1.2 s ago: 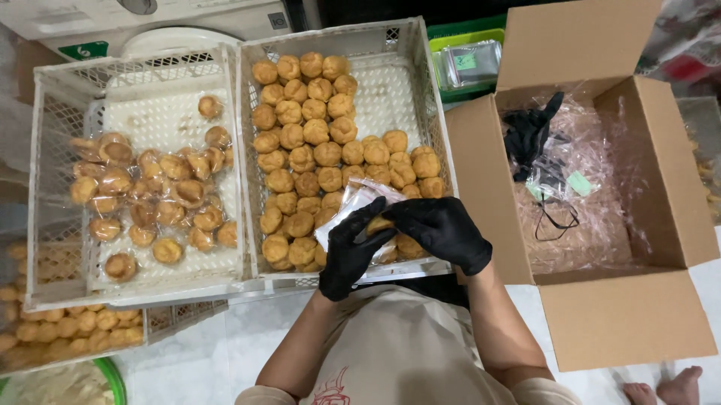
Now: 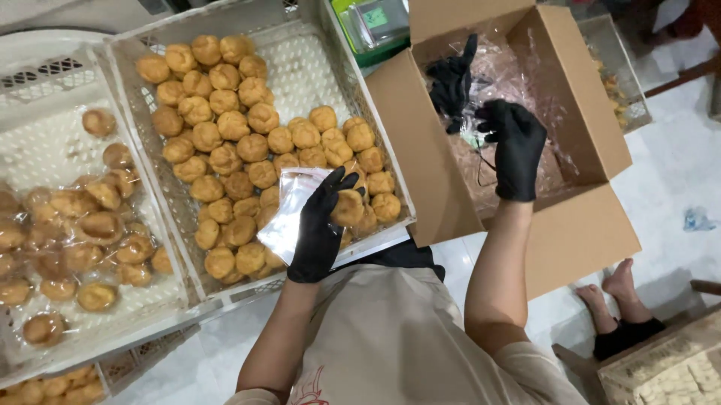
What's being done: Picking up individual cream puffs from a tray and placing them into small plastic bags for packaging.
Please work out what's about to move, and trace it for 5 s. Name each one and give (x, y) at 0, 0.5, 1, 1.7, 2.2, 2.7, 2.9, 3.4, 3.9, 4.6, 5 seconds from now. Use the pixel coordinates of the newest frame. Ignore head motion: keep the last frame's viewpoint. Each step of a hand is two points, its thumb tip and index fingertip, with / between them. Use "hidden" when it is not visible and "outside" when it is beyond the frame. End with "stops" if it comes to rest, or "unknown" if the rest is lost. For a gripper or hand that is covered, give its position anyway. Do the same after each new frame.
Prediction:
golden cream puff: (348, 208) (341, 208) (306, 239) (30, 241) stops
golden cream puff: (323, 118) (323, 118) (323, 118) (316, 115) (311, 200) (325, 188) (317, 194) (315, 213) (332, 230) (339, 223) (332, 214)
small clear plastic bag: (348, 202) (342, 205) (313, 235) (29, 239) stops
small clear plastic bag: hidden hidden hidden (292, 210) (284, 203) (305, 211) (303, 219) (303, 229) (327, 229) (338, 216) (332, 210)
left hand: (344, 197)/(339, 167) (333, 209)/(328, 180) (253, 258)/(264, 226) (285, 188)/(274, 180) (277, 194)/(269, 193) (316, 209)/(313, 193) (321, 215)/(299, 193) (339, 221)/(313, 195) (337, 216)/(325, 192) (334, 205)/(329, 178) (342, 211)/(333, 179)
right hand: (496, 97)/(491, 97) (348, 204)/(350, 176) (328, 210)/(314, 205) (316, 129)/(315, 106) (312, 212)/(304, 184) (325, 189)/(335, 162) (321, 201)/(320, 172) (333, 212)/(327, 195) (342, 209)/(339, 199) (463, 134)/(479, 112) (414, 170)/(419, 146)

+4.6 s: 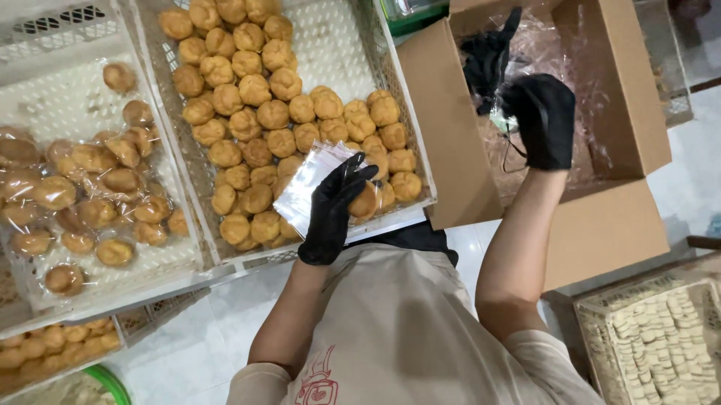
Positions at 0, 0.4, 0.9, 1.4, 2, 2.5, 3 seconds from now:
golden cream puff: (362, 201) (356, 191) (342, 201) (124, 196) (22, 264) stops
golden cream puff: (327, 104) (327, 104) (327, 104) (323, 105) (326, 171) (341, 147) (336, 174)
small clear plastic bag: (362, 194) (357, 187) (343, 201) (123, 197) (22, 263) stops
small clear plastic bag: hidden hidden hidden (324, 188) (308, 182) (294, 171) (309, 189)
left hand: (358, 182)/(355, 154) (366, 189)/(359, 155) (341, 209)/(339, 180) (181, 201)/(213, 151) (301, 169)/(296, 158) (298, 168)/(289, 161) (267, 176)/(261, 149)
right hand: (497, 120)/(517, 97) (446, 153)/(454, 127) (358, 186)/(350, 173) (319, 109)/(320, 94) (313, 179)/(306, 155) (327, 157)/(329, 127) (326, 174)/(324, 150)

